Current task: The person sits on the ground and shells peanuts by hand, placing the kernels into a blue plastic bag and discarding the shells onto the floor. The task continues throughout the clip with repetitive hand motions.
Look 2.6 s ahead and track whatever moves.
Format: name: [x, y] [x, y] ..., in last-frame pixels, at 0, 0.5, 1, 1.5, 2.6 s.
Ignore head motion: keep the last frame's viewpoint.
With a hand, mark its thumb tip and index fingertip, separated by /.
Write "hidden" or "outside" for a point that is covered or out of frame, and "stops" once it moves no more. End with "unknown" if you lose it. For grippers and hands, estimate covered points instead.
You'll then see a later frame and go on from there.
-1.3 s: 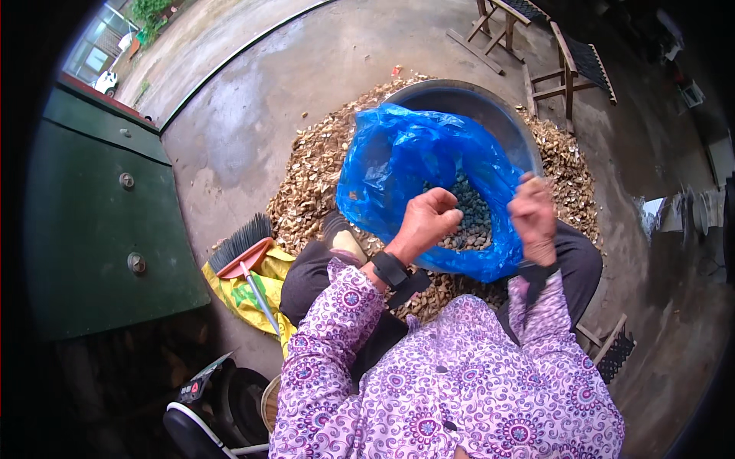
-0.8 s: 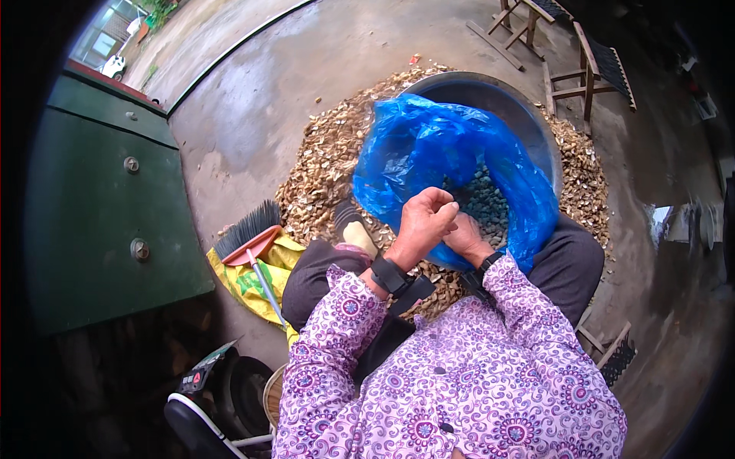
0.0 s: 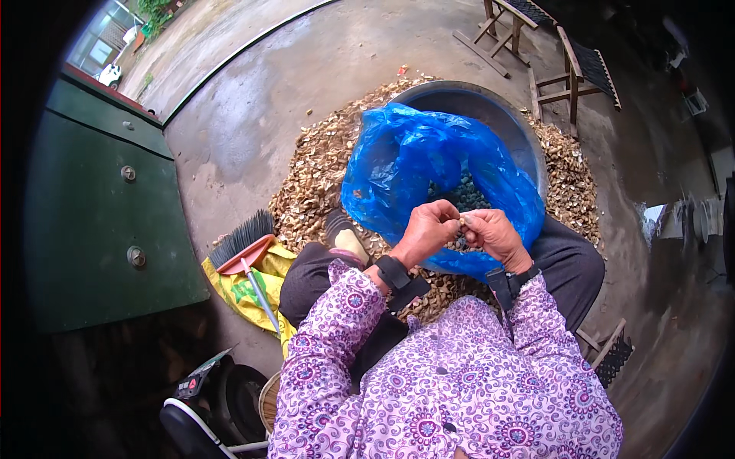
left hand: [458, 223]/[458, 222] [458, 218]/[456, 217] [461, 227]/[459, 226] [458, 218]/[456, 219] [471, 241]/[466, 236]
right hand: [467, 219]/[457, 222] [461, 221]/[455, 217] [463, 228]/[457, 226] [465, 218]/[459, 219] [474, 222]/[474, 212]

